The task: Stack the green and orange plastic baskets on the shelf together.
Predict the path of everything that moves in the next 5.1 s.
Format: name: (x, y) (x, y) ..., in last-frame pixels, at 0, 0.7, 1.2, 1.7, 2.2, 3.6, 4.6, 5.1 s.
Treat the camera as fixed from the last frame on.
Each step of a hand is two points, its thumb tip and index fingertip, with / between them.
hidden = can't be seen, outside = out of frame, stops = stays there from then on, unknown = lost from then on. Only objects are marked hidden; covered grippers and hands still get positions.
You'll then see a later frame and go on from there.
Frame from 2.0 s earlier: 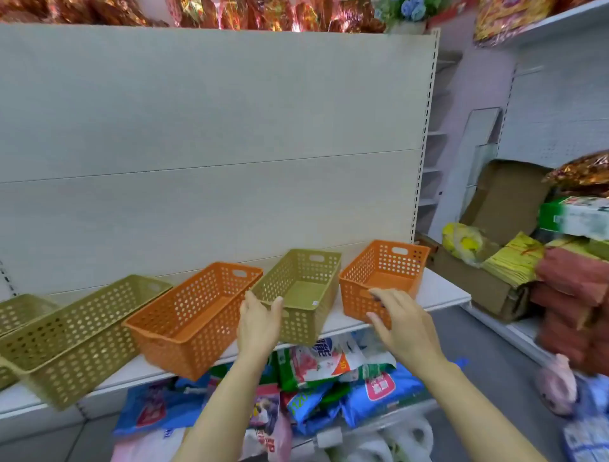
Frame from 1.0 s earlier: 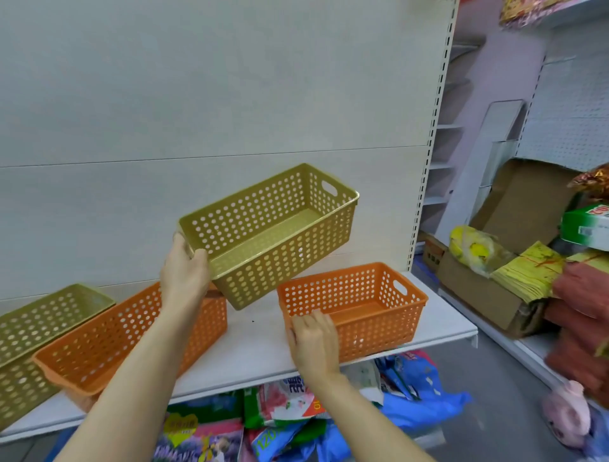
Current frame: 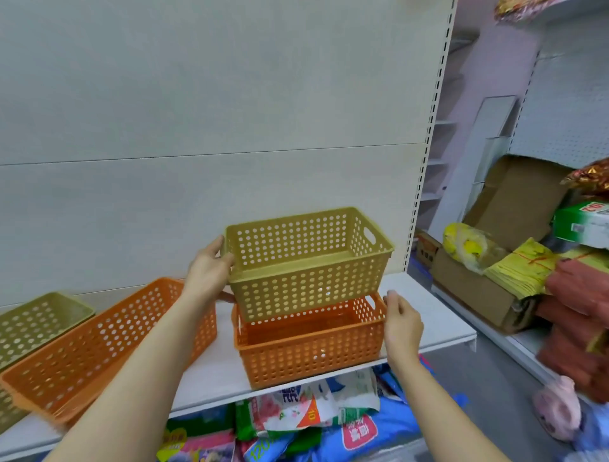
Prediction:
green plastic basket: (306, 262) (310, 302) (304, 293) (303, 314) stops
orange plastic basket: (100, 352) (100, 352) (100, 352) (129, 357) (117, 371) (101, 315) (308, 268) (303, 305)
green plastic basket: (33, 333) (33, 333) (33, 333) (33, 333) (33, 333) outside (244, 180) (302, 250)
left hand: (233, 253)/(235, 233) (272, 318)/(253, 290) (231, 315)/(205, 300) (61, 373)/outside (16, 402)/(16, 365) outside (135, 207)/(141, 218) (217, 242)/(216, 229)
right hand: (393, 292)/(381, 298) (384, 292)/(383, 284) (364, 292)/(367, 276) (261, 314)/(267, 290) (179, 335)/(196, 308) (222, 310)/(235, 283) (390, 255)/(389, 243) (406, 248)/(402, 243)

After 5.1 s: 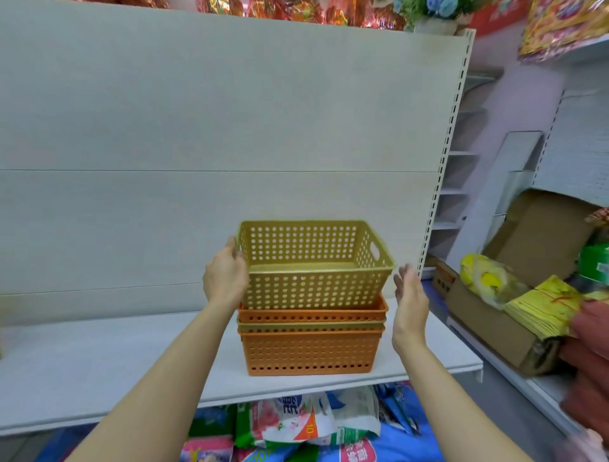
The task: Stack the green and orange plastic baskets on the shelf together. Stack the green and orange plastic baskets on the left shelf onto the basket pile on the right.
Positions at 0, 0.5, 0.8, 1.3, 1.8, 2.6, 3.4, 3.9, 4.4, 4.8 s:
green plastic basket: (312, 264) (311, 276) (310, 283) (305, 295) stops
green plastic basket: outside outside outside outside outside outside outside outside (6, 368) (85, 325)
left hand: (235, 249)/(235, 237) (262, 281)/(236, 263) (263, 289)/(250, 276) (245, 309)/(220, 283) outside outside outside outside outside outside
right hand: (409, 269)/(407, 264) (384, 274)/(388, 263) (379, 279)/(383, 273) (322, 291)/(334, 270) (73, 387)/(103, 356) outside outside (37, 326)/(39, 305) (133, 319)/(134, 294) (228, 303)/(236, 272)

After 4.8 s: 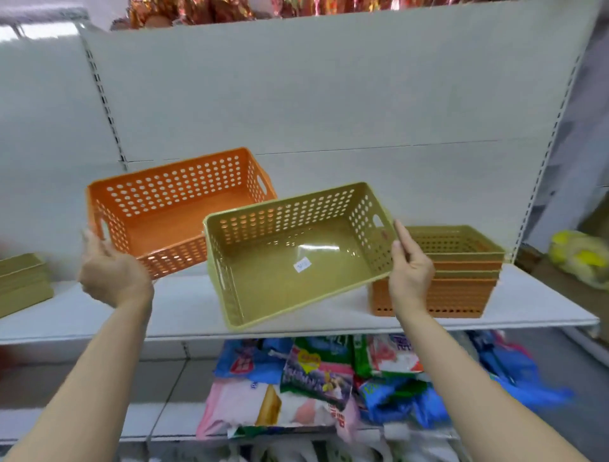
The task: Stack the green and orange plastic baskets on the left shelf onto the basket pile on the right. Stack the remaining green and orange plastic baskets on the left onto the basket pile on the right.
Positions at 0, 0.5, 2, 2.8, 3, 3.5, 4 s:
green plastic basket: (300, 255) (438, 194) (419, 248) stops
orange plastic basket: (176, 210) (249, 147) (429, 226) (389, 228) stops
left hand: (100, 246)/(87, 227) (177, 194)/(180, 191) (397, 230)/(387, 226) (266, 317)/(250, 306) (173, 363)/(158, 345) outside outside
right hand: (396, 242)/(398, 221) (530, 198)/(532, 182) (499, 219)/(486, 223) (312, 298)/(311, 285) (232, 333)/(233, 317) (75, 355)/(83, 343) (40, 312)/(44, 303)

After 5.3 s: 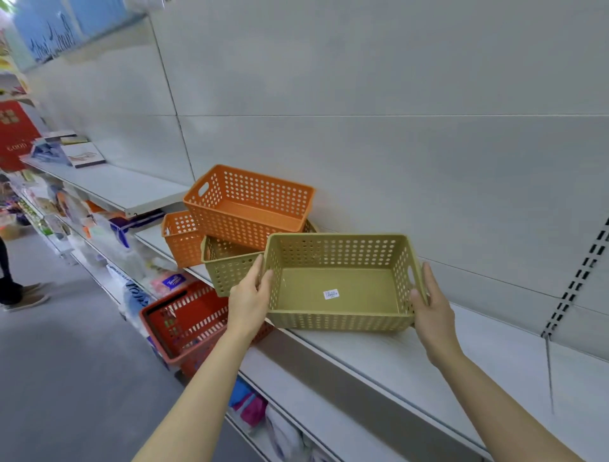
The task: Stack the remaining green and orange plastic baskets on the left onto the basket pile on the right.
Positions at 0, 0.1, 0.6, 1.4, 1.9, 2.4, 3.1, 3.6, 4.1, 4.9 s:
green plastic basket: (341, 282) (341, 284) (357, 291) (414, 344) outside hidden hidden hidden hidden hidden
orange plastic basket: (249, 206) (249, 206) (256, 209) (262, 215) (335, 274) (598, 351) hidden hidden hidden hidden
left hand: (267, 268)/(257, 250) (252, 243)/(238, 231) (204, 187)/(185, 181) (185, 244)/(164, 221) (231, 337)/(207, 303) (463, 451)/(416, 376) unknown
right hand: (411, 288)/(424, 258) (415, 290)/(426, 261) (421, 305)/(430, 277) (533, 386)/(549, 347) outside unknown

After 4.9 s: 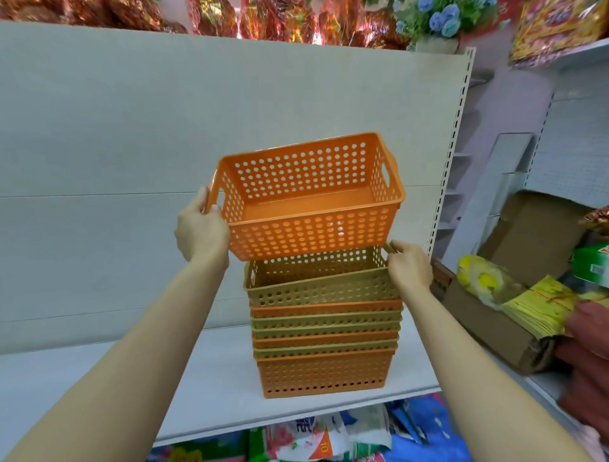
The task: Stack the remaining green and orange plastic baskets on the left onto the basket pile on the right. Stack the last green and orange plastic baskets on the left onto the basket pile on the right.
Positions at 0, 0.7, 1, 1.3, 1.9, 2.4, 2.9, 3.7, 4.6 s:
orange plastic basket: (306, 197) (323, 249) (324, 254) (321, 268) (321, 267) (331, 259) stops
left hand: (208, 204)/(200, 188) (297, 257)/(268, 239) (294, 259)/(261, 239) (287, 275)/(258, 256) (286, 275)/(251, 256) (148, 354)/(125, 320) outside outside outside
right hand: (398, 257)/(388, 245) (405, 243)/(401, 235) (400, 237)/(394, 239) (397, 258)/(391, 256) (397, 263)/(391, 257) (207, 337)/(218, 319) outside outside outside

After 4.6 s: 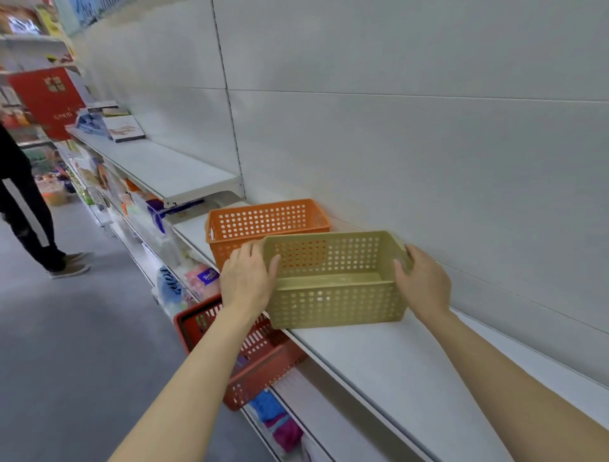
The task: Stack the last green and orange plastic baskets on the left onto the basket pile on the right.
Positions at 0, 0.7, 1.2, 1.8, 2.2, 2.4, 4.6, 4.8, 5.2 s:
green plastic basket: (335, 279) (339, 280) (400, 323) outside hidden hidden hidden hidden hidden
orange plastic basket: (262, 227) (261, 223) (298, 239) (474, 349) outside hidden hidden hidden hidden
left hand: (277, 252)/(263, 242) (207, 234)/(209, 226) (227, 260)/(213, 237) (361, 378)/(345, 326) outside unknown
right hand: (397, 261)/(405, 249) (413, 274)/(415, 254) (529, 347)/(539, 314) unknown

